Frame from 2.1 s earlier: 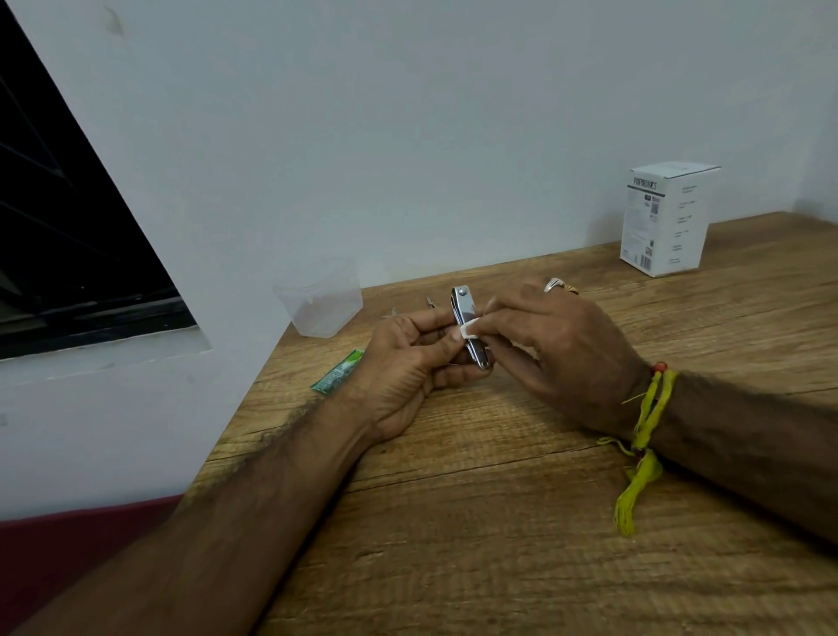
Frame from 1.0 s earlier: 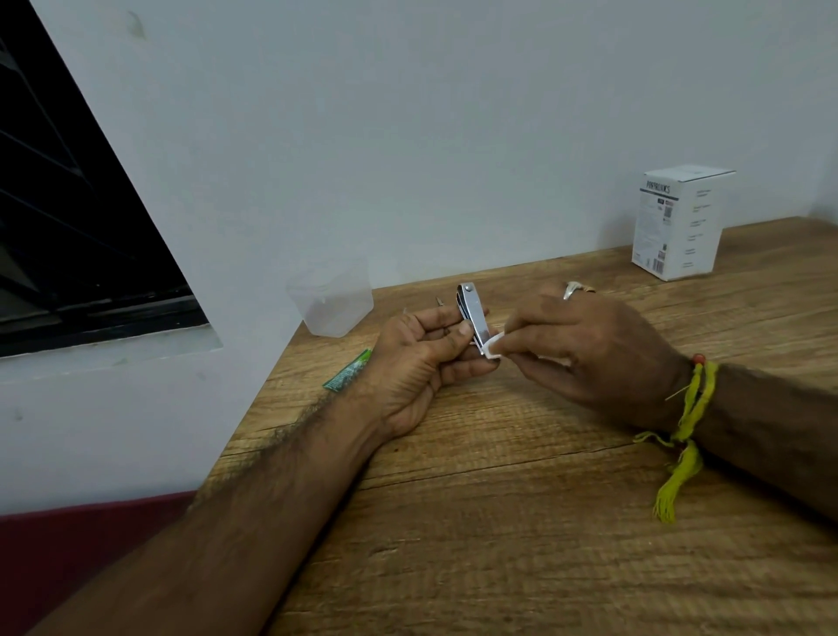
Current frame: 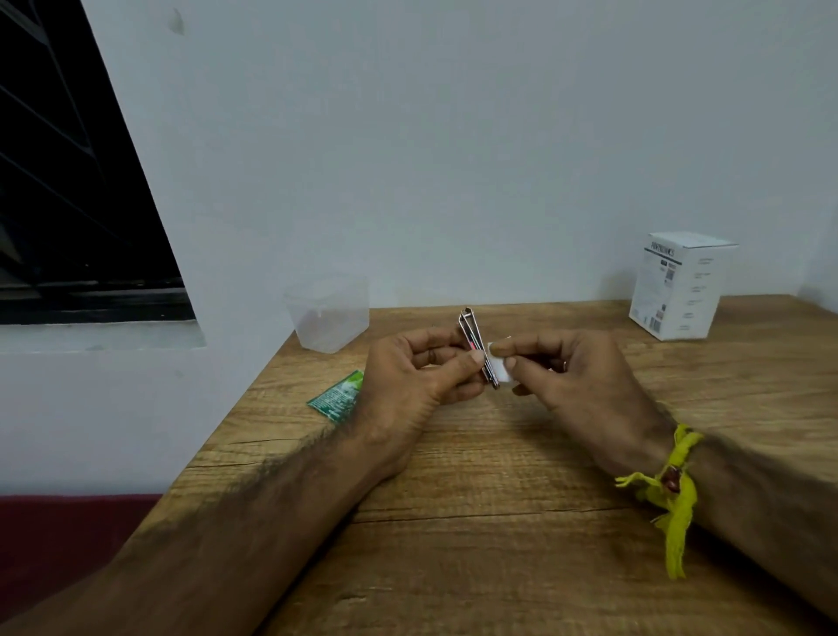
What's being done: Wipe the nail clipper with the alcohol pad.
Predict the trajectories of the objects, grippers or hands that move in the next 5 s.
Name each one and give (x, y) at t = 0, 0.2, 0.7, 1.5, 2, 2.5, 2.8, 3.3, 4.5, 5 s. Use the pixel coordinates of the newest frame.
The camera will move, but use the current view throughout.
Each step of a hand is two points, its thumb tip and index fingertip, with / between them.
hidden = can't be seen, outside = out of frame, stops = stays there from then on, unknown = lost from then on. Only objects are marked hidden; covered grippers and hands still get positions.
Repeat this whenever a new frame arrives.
silver nail clipper: (478, 346) (470, 334) (475, 341) (452, 337) (444, 340) (445, 334) (451, 341) (472, 387) (509, 404) (508, 408)
white alcohol pad: (500, 367) (495, 358) (501, 393) (486, 413) (478, 416) (471, 413) (503, 354) (521, 323) (497, 324) (489, 325)
left hand: (483, 361)/(474, 341) (479, 353)/(467, 335) (470, 353)/(458, 309) (436, 308)/(442, 311) (442, 295)/(443, 296) (428, 302)/(436, 302) (445, 331)/(462, 341) (478, 358)/(499, 355) (496, 373)/(511, 365) (496, 377)/(510, 368)
right hand: (505, 358)/(492, 348) (481, 366)/(475, 363) (488, 371)/(480, 376) (477, 396)/(472, 404) (466, 396)/(463, 406) (463, 380)/(458, 394) (507, 358)/(502, 343) (520, 330)/(533, 305) (516, 328)/(509, 319) (512, 334)/(504, 324)

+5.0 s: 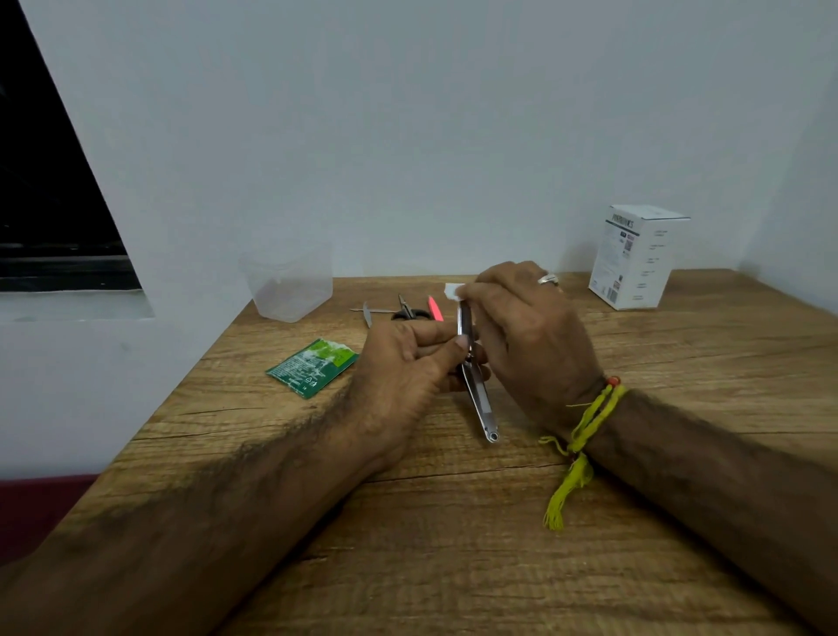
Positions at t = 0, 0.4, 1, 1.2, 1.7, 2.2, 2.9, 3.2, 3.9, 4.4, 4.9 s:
silver nail clipper: (473, 374) (473, 372) (467, 368) (469, 366) (471, 354) (462, 349) (456, 329) (465, 332) (485, 329) (480, 321) (488, 327)
white alcohol pad: (456, 291) (463, 291) (452, 308) (455, 308) (463, 308) (454, 322) (483, 311) (486, 333) (467, 316) (470, 300) (472, 304)
left hand: (461, 344)/(475, 335) (461, 344)/(473, 333) (455, 340)/(470, 327) (455, 339)/(472, 325) (470, 363)/(478, 318) (462, 361)/(468, 315) (457, 338)/(444, 307) (465, 338)/(438, 305) (498, 357)/(496, 343) (513, 424)/(509, 335) (482, 348)/(504, 338)
right hand: (478, 301)/(470, 291) (487, 301)/(474, 289) (480, 308)/(469, 296) (481, 312)/(467, 299) (489, 312)/(471, 301) (482, 319)/(463, 311) (487, 306)/(482, 300) (474, 307)/(463, 306) (465, 287)/(468, 309) (474, 274)/(474, 296) (482, 278)/(470, 299)

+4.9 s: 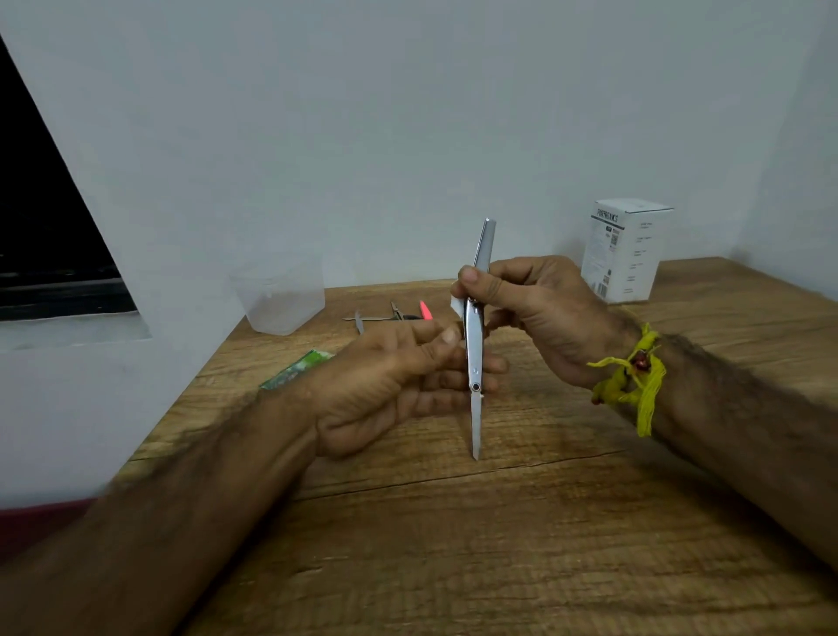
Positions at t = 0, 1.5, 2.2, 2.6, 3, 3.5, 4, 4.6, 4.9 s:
silver nail clipper: (474, 328) (447, 338) (449, 340) (451, 344) (458, 342) (452, 341) (451, 349) stops
white alcohol pad: (457, 306) (450, 308) (441, 316) (436, 320) (447, 309) (437, 316) (444, 328) (444, 332) (440, 343)
left hand: (468, 349)/(491, 337) (441, 325)/(458, 322) (436, 328)/(445, 322) (436, 326)/(452, 321) (439, 329)/(459, 327) (441, 328)/(458, 326) (438, 329)/(458, 328) (433, 328)/(452, 326) (431, 327)/(448, 329)
right hand: (464, 279)/(456, 301) (460, 316)/(450, 309) (456, 320)/(445, 309) (456, 318)/(449, 308) (463, 315)/(459, 308) (457, 321)/(452, 312) (462, 330)/(455, 320) (458, 340)/(454, 334) (457, 345)/(453, 339)

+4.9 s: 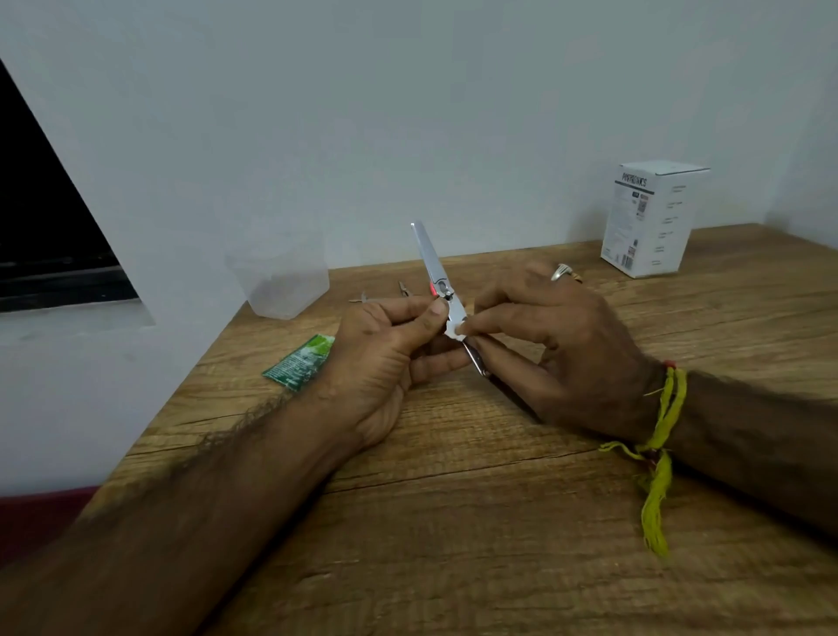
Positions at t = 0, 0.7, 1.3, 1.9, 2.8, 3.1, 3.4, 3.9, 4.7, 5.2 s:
silver nail clipper: (462, 330) (459, 328) (454, 320) (447, 316) (433, 318) (431, 313) (428, 315) (426, 318) (430, 318) (419, 315)
white alcohol pad: (456, 327) (463, 336) (457, 353) (469, 344) (465, 365) (464, 356) (464, 355) (468, 362) (476, 358) (481, 382)
left hand: (445, 309)/(463, 311) (452, 312)/(453, 313) (455, 302)/(449, 304) (443, 290)/(438, 296) (427, 287)/(421, 295) (423, 286)/(417, 291) (416, 285)/(413, 291) (417, 288)/(412, 294) (420, 289)/(415, 296) (409, 287)/(406, 298)
right hand: (474, 328)/(470, 322) (479, 340)/(467, 331) (485, 349)/(472, 342) (494, 336)/(484, 333) (483, 359)/(481, 355) (479, 357)/(470, 353) (482, 359)/(474, 356) (483, 367)/(480, 365) (493, 366)/(482, 360) (490, 384)/(481, 379)

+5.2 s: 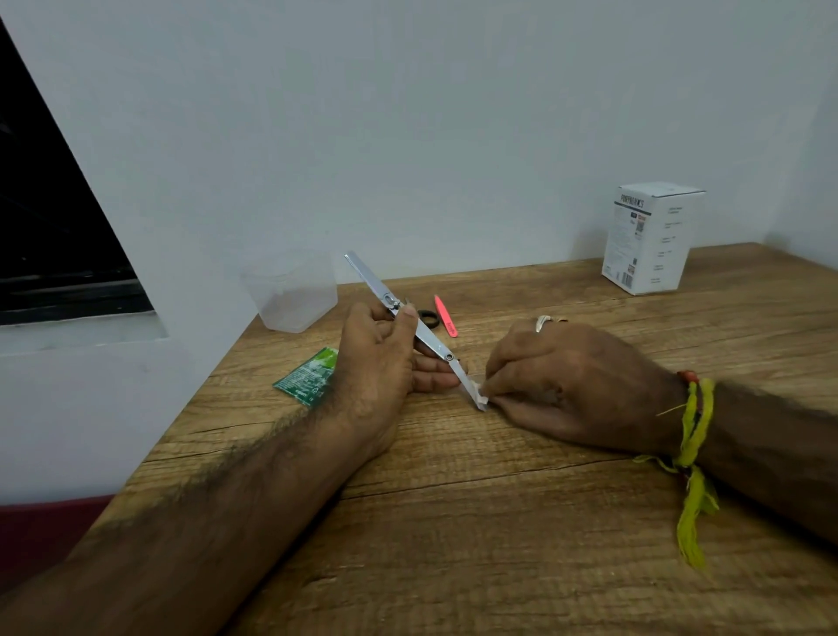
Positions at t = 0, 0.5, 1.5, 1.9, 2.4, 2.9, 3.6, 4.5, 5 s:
silver nail clipper: (420, 329) (426, 329) (426, 331) (429, 333) (426, 334) (441, 323) (488, 370) (499, 378) (499, 378)
white alcohol pad: (479, 395) (455, 382) (455, 390) (462, 407) (462, 415) (479, 301) (480, 279) stops
left hand: (411, 302)/(408, 312) (417, 302)/(412, 309) (420, 307)/(415, 311) (418, 306)/(413, 312) (417, 305)/(414, 310) (432, 302)/(446, 302) (498, 330)/(506, 298) (514, 351)/(506, 302) (514, 350)/(508, 299)
right hand: (488, 397)/(479, 391) (469, 381)/(464, 374) (473, 398)/(469, 393) (471, 412)/(467, 408) (478, 419)/(469, 418) (495, 320)/(488, 315) (503, 290)/(493, 281) stops

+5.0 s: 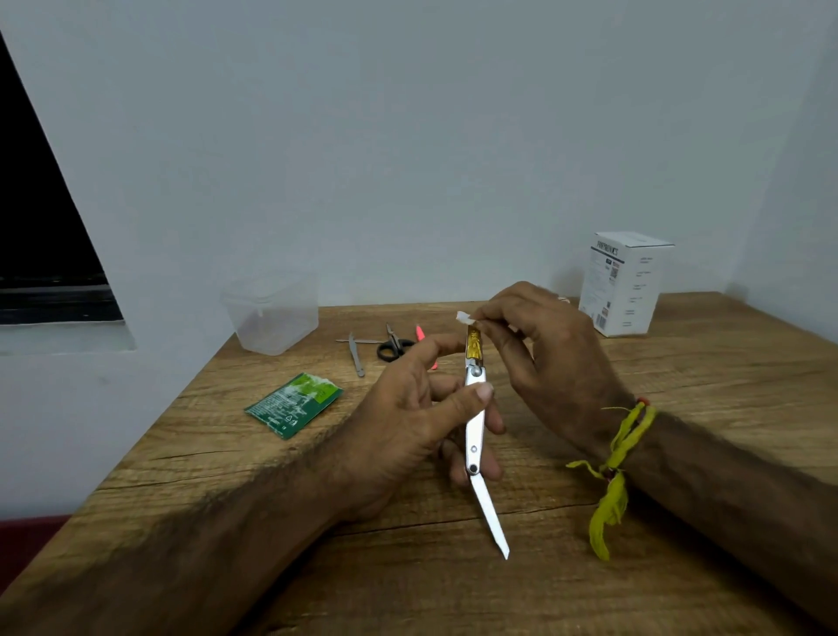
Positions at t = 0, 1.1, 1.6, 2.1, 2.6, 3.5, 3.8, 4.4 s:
silver nail clipper: (475, 417) (464, 408) (459, 391) (459, 388) (461, 395) (454, 392) (446, 386) (449, 383)
white alcohol pad: (465, 317) (446, 348) (442, 359) (448, 354) (447, 373) (448, 383) (442, 392) (446, 394)
left hand: (491, 391)/(487, 339) (464, 368)/(473, 342) (456, 376)/(468, 350) (457, 379)/(464, 353) (456, 386)/(466, 360) (446, 382)/(452, 353) (440, 378)/(449, 350) (439, 373)/(452, 350)
right hand: (483, 322)/(473, 319) (471, 344)/(458, 347) (464, 361)/(454, 353) (470, 356)/(462, 348) (469, 369)/(463, 364) (463, 382)/(460, 378) stops

